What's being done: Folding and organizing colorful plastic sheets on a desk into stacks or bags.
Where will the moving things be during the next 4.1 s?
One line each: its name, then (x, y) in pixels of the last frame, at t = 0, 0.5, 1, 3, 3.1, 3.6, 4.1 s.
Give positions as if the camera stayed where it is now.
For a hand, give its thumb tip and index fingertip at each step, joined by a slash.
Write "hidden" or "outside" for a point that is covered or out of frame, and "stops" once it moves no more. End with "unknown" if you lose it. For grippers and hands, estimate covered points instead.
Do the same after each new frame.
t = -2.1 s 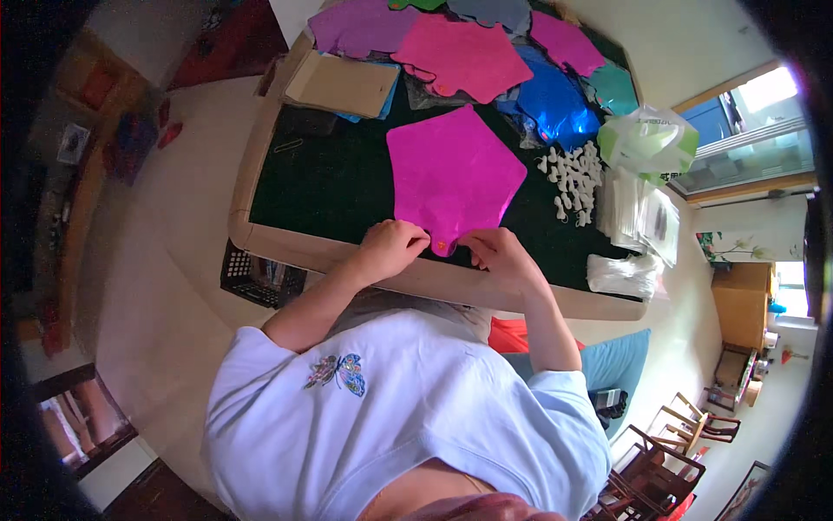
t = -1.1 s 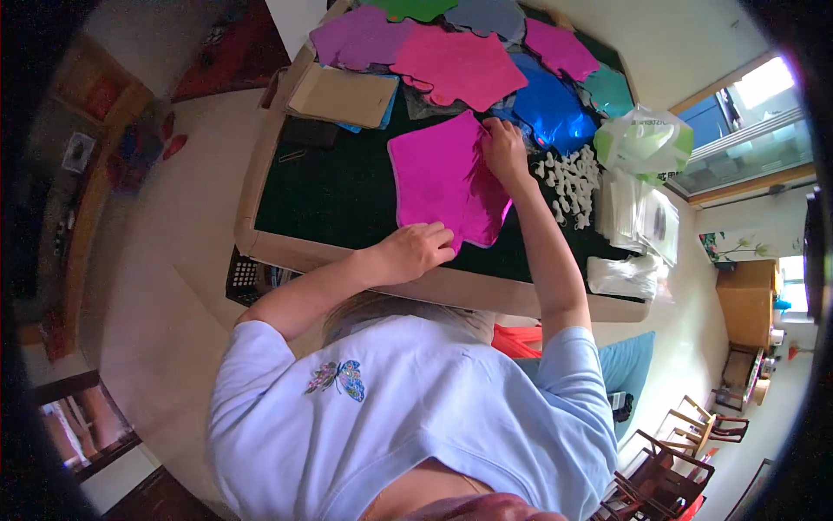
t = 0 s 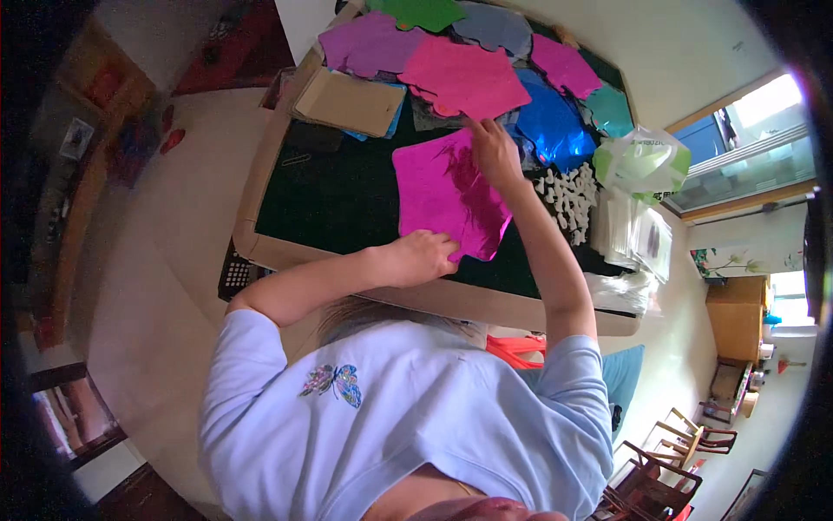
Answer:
stack of magenta star-shaped foil balloons: (452, 191) (454, 209) (454, 209) (470, 203) (472, 203) (495, 205) (485, 207)
left hand: (439, 271)/(447, 266) (440, 271)/(447, 266) (430, 228)/(431, 210) (432, 172)/(415, 165) (442, 183)/(426, 176) (482, 198)/(471, 172) (464, 191)/(464, 170)
right hand: (477, 140)/(467, 126) (442, 194)/(439, 172) (448, 201)/(445, 179) unknown

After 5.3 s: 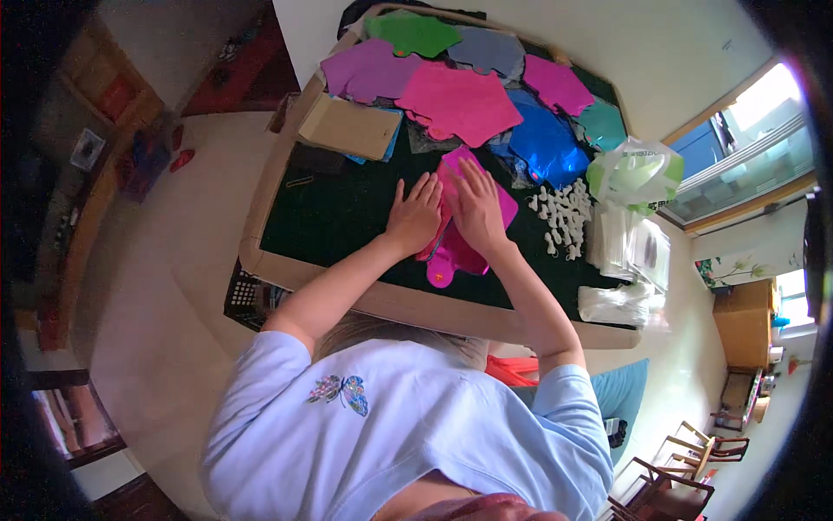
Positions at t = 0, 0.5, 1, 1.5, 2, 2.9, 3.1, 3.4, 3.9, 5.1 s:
stack of magenta star-shaped foil balloons: (458, 214) (458, 204) (464, 202) (460, 200) (456, 205) (456, 205) (461, 203) (463, 200) (459, 203) (431, 190)
left hand: (438, 209)/(438, 183) (435, 189)/(439, 166) (444, 189)/(448, 167) (441, 186)/(444, 164) (437, 197)/(439, 166) (423, 246)/(435, 201) (432, 235)/(445, 187) (438, 229)/(449, 181) (428, 230)/(439, 181) (419, 220)/(420, 155)
right hand: (457, 194)/(456, 173) (455, 195)/(456, 175) (460, 196)/(463, 172) (456, 195)/(459, 172) (452, 198)/(455, 176) (453, 198)/(456, 176) (457, 197)/(460, 174) (469, 189)/(472, 168) (503, 187)/(518, 173) (436, 180)/(441, 159)

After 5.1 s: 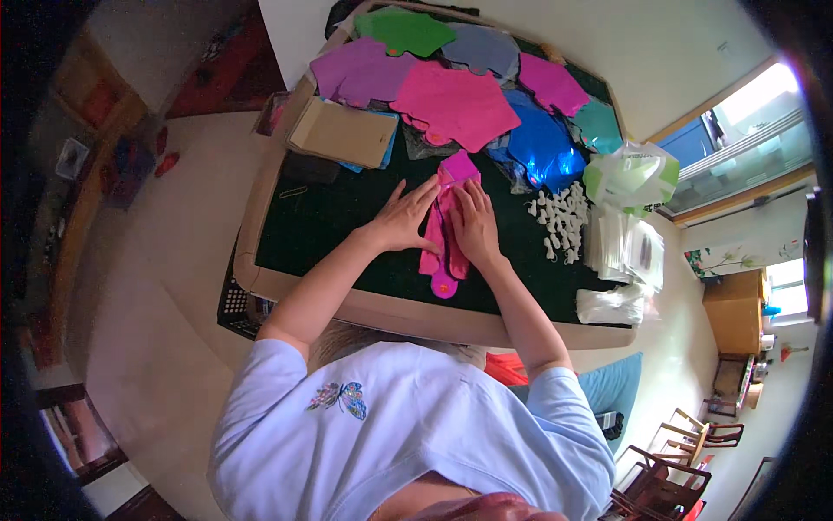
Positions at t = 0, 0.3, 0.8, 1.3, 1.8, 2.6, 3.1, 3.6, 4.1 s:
stack of magenta star-shaped foil balloons: (449, 221) (450, 221) (446, 222) (446, 227) (446, 231) (454, 224) (464, 219) (468, 214) (474, 216)
left hand: (438, 255)/(437, 183) (436, 254)/(440, 184) (432, 254)/(432, 179) (429, 260)/(432, 183) (426, 265)/(443, 212) (440, 254)/(447, 205) (458, 238)/(458, 197) (465, 235)/(463, 194) (468, 235)/(468, 194)
right hand: (453, 210)/(459, 187) (448, 205)/(454, 183) (449, 190)/(442, 173) (441, 191)/(442, 179) (442, 192)/(445, 183) (458, 233)/(462, 208) (469, 229)/(471, 203) (493, 190)/(490, 171) (512, 256)/(490, 243)

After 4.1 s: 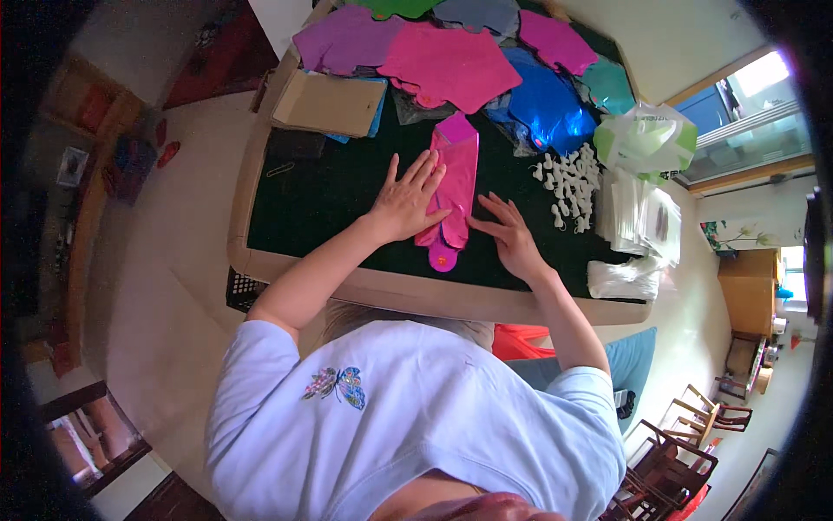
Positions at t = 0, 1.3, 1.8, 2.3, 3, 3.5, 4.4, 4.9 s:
stack of magenta star-shaped foil balloons: (452, 189) (449, 202) (442, 198) (443, 201) (439, 196) (437, 201) (438, 204) (443, 210)
left hand: (445, 211)/(443, 163) (442, 219)/(439, 174) (426, 209)/(435, 173) (426, 210)/(435, 174) (429, 211)/(431, 174) (427, 215)/(427, 176) (429, 216)/(429, 180) (428, 217)/(432, 184)
right hand: (500, 235)/(471, 220) (466, 253)/(464, 233) (455, 250)/(439, 225) (451, 251)/(439, 226) (447, 230)/(440, 200) (460, 246)/(454, 223) (481, 281)/(456, 264) (467, 257)/(451, 230)

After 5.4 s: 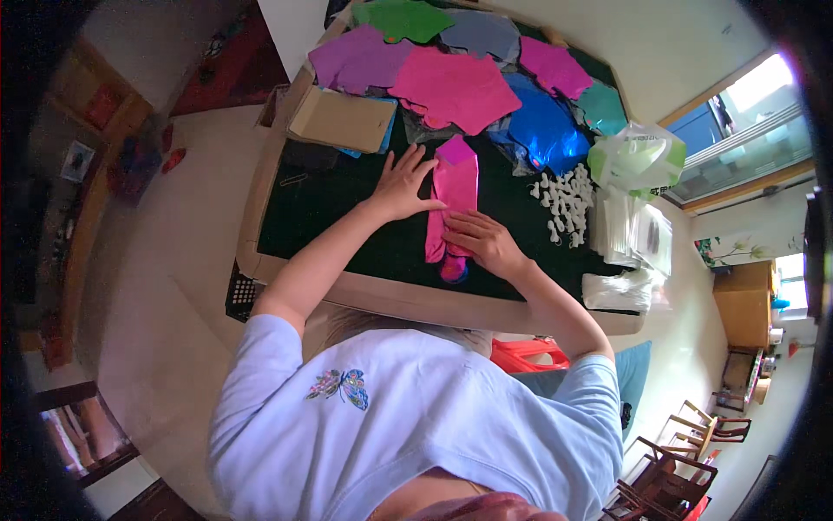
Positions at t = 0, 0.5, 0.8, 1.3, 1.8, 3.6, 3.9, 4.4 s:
stack of magenta star-shaped foil balloons: (453, 203) (451, 185) (448, 181) (446, 176) (446, 175) (493, 154) (493, 155) (453, 153)
left hand: (440, 206)/(434, 162) (437, 195)/(425, 144) (429, 196)/(421, 148) (421, 197)/(421, 154) (418, 193)/(423, 158) (465, 169)/(468, 182) (469, 169)/(473, 180) (447, 145)/(452, 150)
right hand: (467, 249)/(448, 233) (469, 220)/(453, 204) (456, 204)/(449, 195) (455, 170)/(461, 167) (457, 165)/(468, 155) (509, 143)/(521, 150) (511, 142)/(524, 150) (481, 149)/(487, 138)

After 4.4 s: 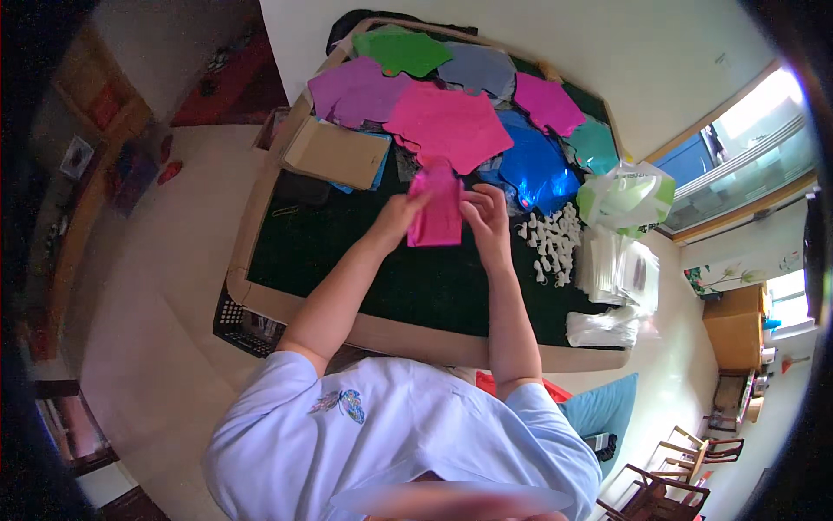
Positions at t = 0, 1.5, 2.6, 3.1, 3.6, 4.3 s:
stack of magenta star-shaped foil balloons: (436, 208) (412, 184) (441, 199) (440, 195) (443, 203) (441, 208)
left hand: (431, 201)/(435, 204) (396, 169)/(404, 167) (437, 185)/(443, 201) (431, 181)/(440, 195) (436, 191)/(442, 205) (437, 196)/(445, 207)
right hand: (462, 208)/(469, 196) (432, 214)/(426, 212) (459, 201)/(455, 198) (470, 206)/(464, 209) (461, 208)/(462, 212) (461, 204)/(462, 204)

